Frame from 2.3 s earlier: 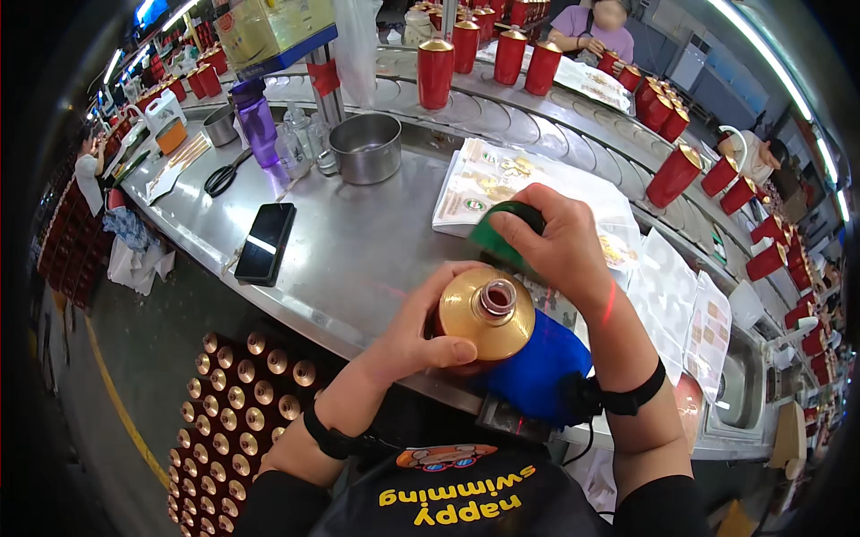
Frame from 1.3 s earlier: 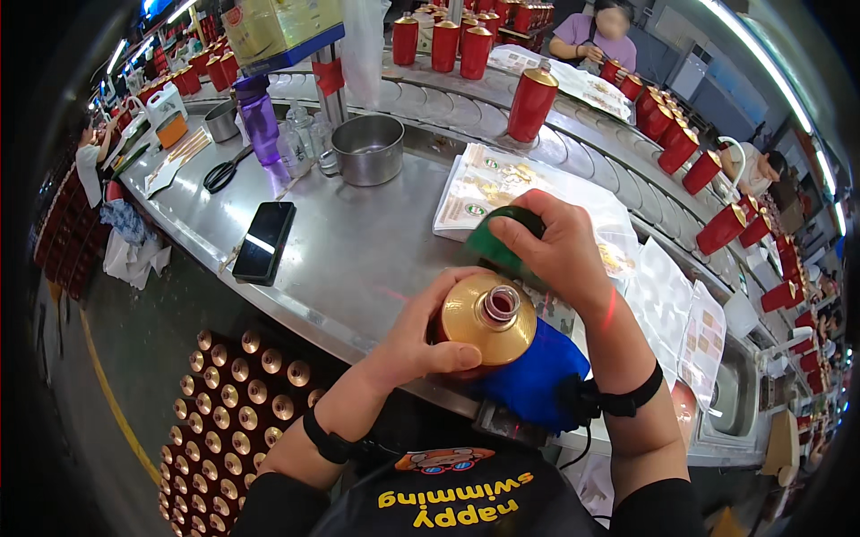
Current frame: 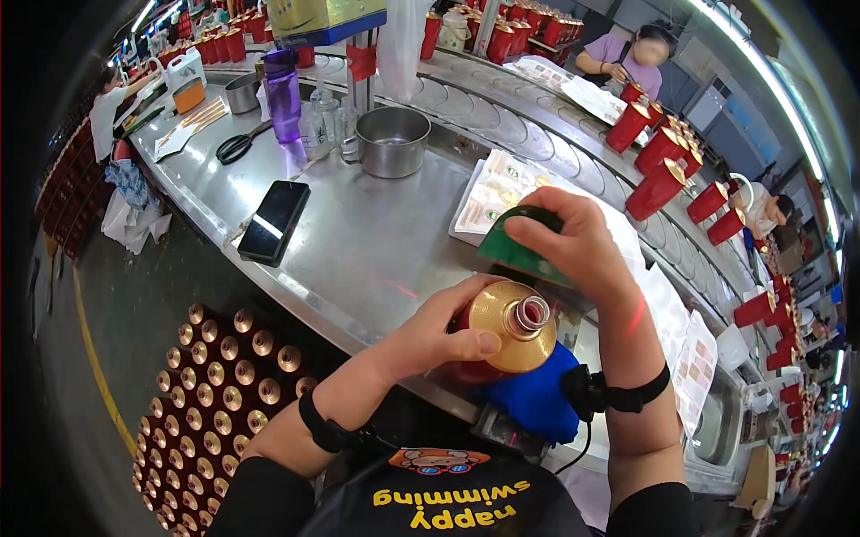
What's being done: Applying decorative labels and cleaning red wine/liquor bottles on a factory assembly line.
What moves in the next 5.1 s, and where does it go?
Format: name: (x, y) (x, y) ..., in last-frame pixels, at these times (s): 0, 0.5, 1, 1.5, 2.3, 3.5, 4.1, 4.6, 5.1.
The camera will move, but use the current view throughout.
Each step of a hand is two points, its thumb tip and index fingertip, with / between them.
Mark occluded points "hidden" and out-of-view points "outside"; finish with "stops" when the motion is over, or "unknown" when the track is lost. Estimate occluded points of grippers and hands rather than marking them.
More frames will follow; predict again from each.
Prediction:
red bottle with gold top: (503, 332) (503, 333) (504, 332) (501, 331) (496, 339) (516, 348) (524, 337) (569, 355) (571, 358)
green plastic scraper: (520, 244) (511, 264) (534, 249) (592, 366) hidden hidden hidden hidden hidden
large gold character label: (626, 285) (626, 285) (626, 285) (626, 285) (626, 285) (626, 285) (626, 285) (626, 285) (604, 281)
left hand: (502, 343)/(515, 288) (499, 355)/(506, 283) (493, 354)/(510, 283) (492, 380)/(489, 245) (478, 400)/(465, 334) (539, 405)/(553, 330) (515, 392)/(507, 268) (598, 335)/(576, 333) (591, 345)/(560, 294)
right hand: (507, 235)/(509, 230) (499, 231)/(503, 230) (531, 237)/(522, 242) (583, 365)/(598, 341) (482, 390)/(537, 298) (475, 381)/(519, 299) (524, 375)/(571, 283) (609, 337)/(594, 316) (625, 289)/(631, 305)

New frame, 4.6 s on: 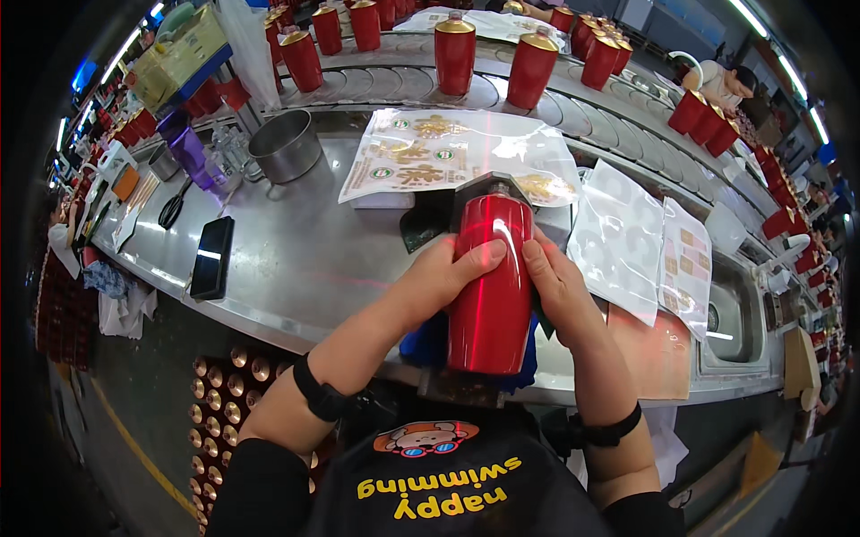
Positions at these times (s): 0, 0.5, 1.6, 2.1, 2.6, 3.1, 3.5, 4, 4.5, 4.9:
red bottle with gold top: (490, 282) (487, 276) (485, 271) (489, 264) (486, 271) (482, 280) (482, 280) (484, 273) (485, 259) (486, 248)
green plastic scraper: hidden hidden hidden hidden hidden (660, 160) (620, 189) (574, 220) (536, 247) (535, 252)
large gold character label: (537, 188) (538, 194) (612, 181) (643, 212) (642, 234) (609, 210) (493, 275) (493, 274) (493, 266) (491, 259)
left hand: (501, 249)/(499, 257) (495, 263)/(464, 221) (485, 265)/(457, 222) (476, 259)/(470, 229) (472, 381)/(442, 255) (466, 373)/(445, 262) (471, 333)/(472, 265) unknown
right hand: (525, 248)/(513, 231) (564, 194)/(580, 210) (647, 178)/(654, 178) (664, 197)/(670, 198) (658, 216)/(663, 217) (652, 193)/(670, 195) (501, 227)/(511, 221) (502, 268)/(513, 221) (497, 284)/(504, 231) (493, 296)/(499, 236)

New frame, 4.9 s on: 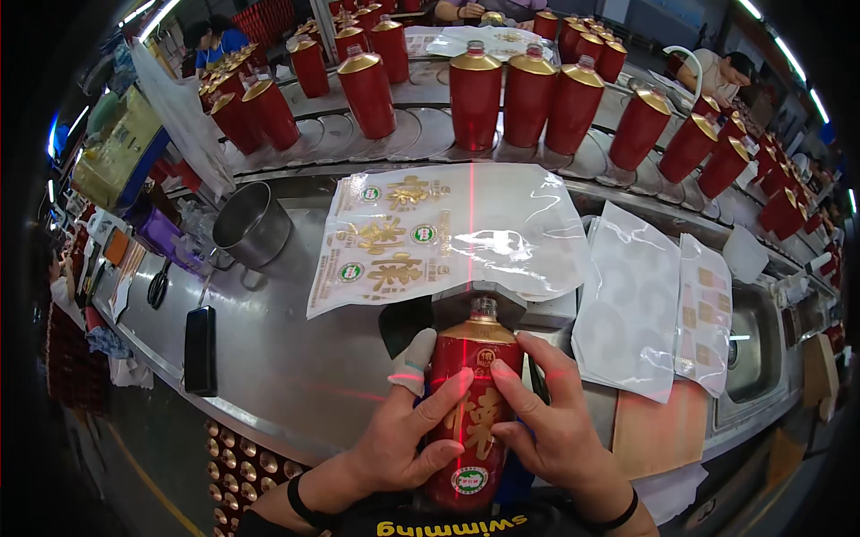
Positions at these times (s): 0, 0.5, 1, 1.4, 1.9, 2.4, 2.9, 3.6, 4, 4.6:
green plastic scraper: (535, 379) (533, 375) (531, 379) hidden hidden hidden hidden hidden hidden (459, 520)
left hand: (465, 454)/(469, 373) (466, 451)/(466, 371) (463, 456)/(463, 370) (464, 470)/(467, 374) (459, 476)/(466, 364) (460, 469)/(467, 366) (459, 475)/(469, 368) (418, 414)/(395, 328) (411, 349)/(392, 297) (402, 334)/(392, 292)
right hand: (487, 427)/(491, 369) (486, 430)/(486, 370) (488, 427)/(492, 367) (491, 432)/(494, 374) (482, 436)/(493, 372) (485, 440)/(493, 372) (513, 416)/(530, 353) (455, 487)/(445, 476) (469, 526)/(469, 519) (477, 525)/(471, 509)

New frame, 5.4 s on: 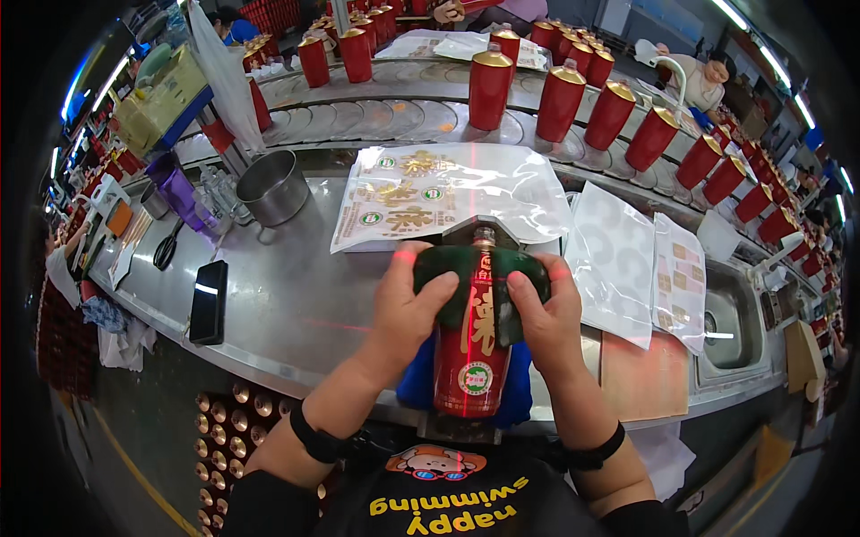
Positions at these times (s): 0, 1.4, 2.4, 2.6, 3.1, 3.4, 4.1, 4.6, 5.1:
green plastic scraper: (517, 289) (538, 334) (487, 392) (507, 270) (526, 222) (524, 287) (522, 364) (501, 410) (477, 395)
dark green plastic scraper: (443, 279) (417, 331) (459, 388) (447, 261) (411, 262) (438, 281) (435, 358) (390, 365) hidden
large gold character label: (478, 325) (478, 325) (478, 325) (478, 325) (478, 325) (478, 325) (478, 325) (478, 325) (496, 323)
left hand: (456, 277)/(442, 256) (426, 311)/(426, 289) (455, 392)/(466, 374) (447, 275)/(443, 255) (423, 259)/(424, 245) (439, 271)/(440, 256) (427, 346)/(428, 325) (426, 380)/(391, 309) (455, 395)/(428, 318)
right hand: (511, 280)/(521, 265) (536, 313)/(540, 304) (501, 399)/(482, 391) (505, 284)/(513, 269) (514, 216)/(527, 206) (521, 272)/(525, 272) (528, 344)/(530, 340) (506, 432)/(494, 414) (485, 433)/(474, 418)

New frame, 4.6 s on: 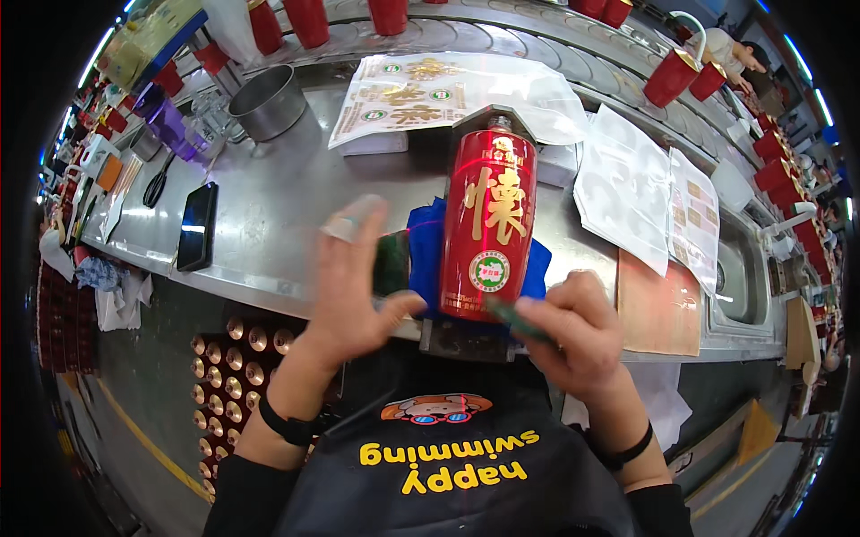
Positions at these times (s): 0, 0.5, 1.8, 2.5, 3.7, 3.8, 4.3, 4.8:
red bottle with gold top: (488, 222) (480, 220) (441, 229) (443, 224) (437, 199) (434, 198) (432, 197) (406, 189)
green plastic scraper: (517, 320) (491, 299) hidden hidden hidden hidden hidden hidden
dark green plastic scraper: (391, 263) hidden hidden hidden (315, 230) stops
large gold character label: (494, 215) (514, 216) hidden hidden hidden hidden hidden hidden
small gold square label: hidden hidden (686, 177) (653, 154) (457, 181) (455, 177) (453, 178) (428, 168)
left hand: (432, 286)/(394, 205) (463, 306)/(435, 213) (410, 308)/(388, 241) (419, 299)/(394, 224) (442, 237)/(439, 171) (441, 237)/(436, 169) (447, 239)/(442, 166) (408, 212)/(406, 153)
right hand: (521, 349)/(511, 321) (499, 347)/(489, 325) (683, 169)/(688, 167) (653, 155)/(658, 158) (470, 166)/(480, 157) (483, 170)/(484, 147) (471, 217)/(468, 168) (452, 205)/(452, 157)

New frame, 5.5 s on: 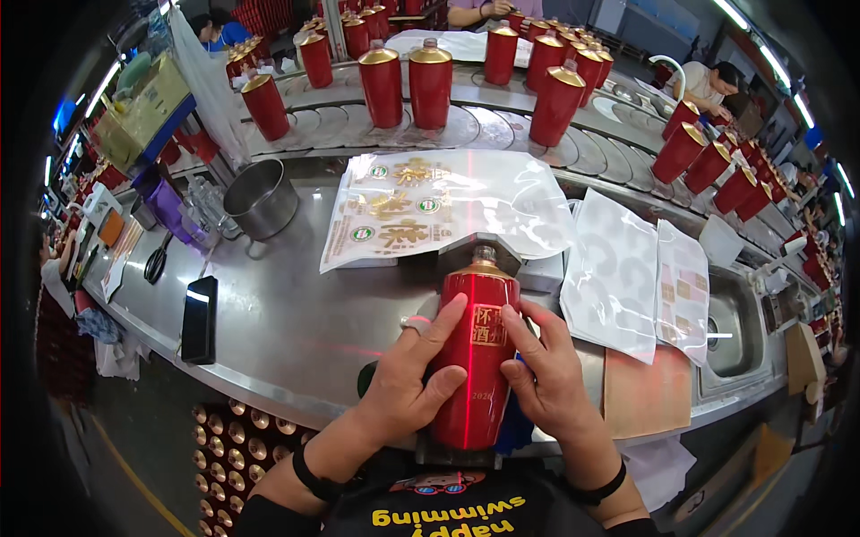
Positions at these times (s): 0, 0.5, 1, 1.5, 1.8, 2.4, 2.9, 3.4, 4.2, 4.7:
red bottle with gold top: (473, 354) (473, 360) (469, 358) (460, 354) (456, 352) (446, 347) (440, 345) (438, 347) (417, 346) (428, 343)
green plastic scraper: hidden hidden hidden (508, 304) (523, 308) (517, 286) (483, 263) (446, 240) (499, 356) (431, 341)
small gold square label: (489, 325) (483, 331) (477, 330) (469, 325) (466, 324) (456, 319) (450, 315) (450, 312) (430, 312) (434, 306)
left hand: (478, 377)/(462, 299) (476, 374)/(476, 319) (471, 371)/(457, 306) (461, 357)/(425, 289) (459, 356)/(424, 287) (449, 353)/(418, 282) (443, 349)/(412, 280) (439, 345)/(409, 278) (420, 352)/(421, 255) (426, 439)/(417, 369)
right hand: (503, 361)/(507, 310) (502, 374)/(503, 325) (496, 366)/(495, 322) (506, 308)/(509, 275) (515, 294)/(528, 273) (525, 311)/(512, 272) (503, 331)/(473, 289) (458, 252)/(451, 227) (493, 369)/(493, 349) (438, 325)/(435, 309)

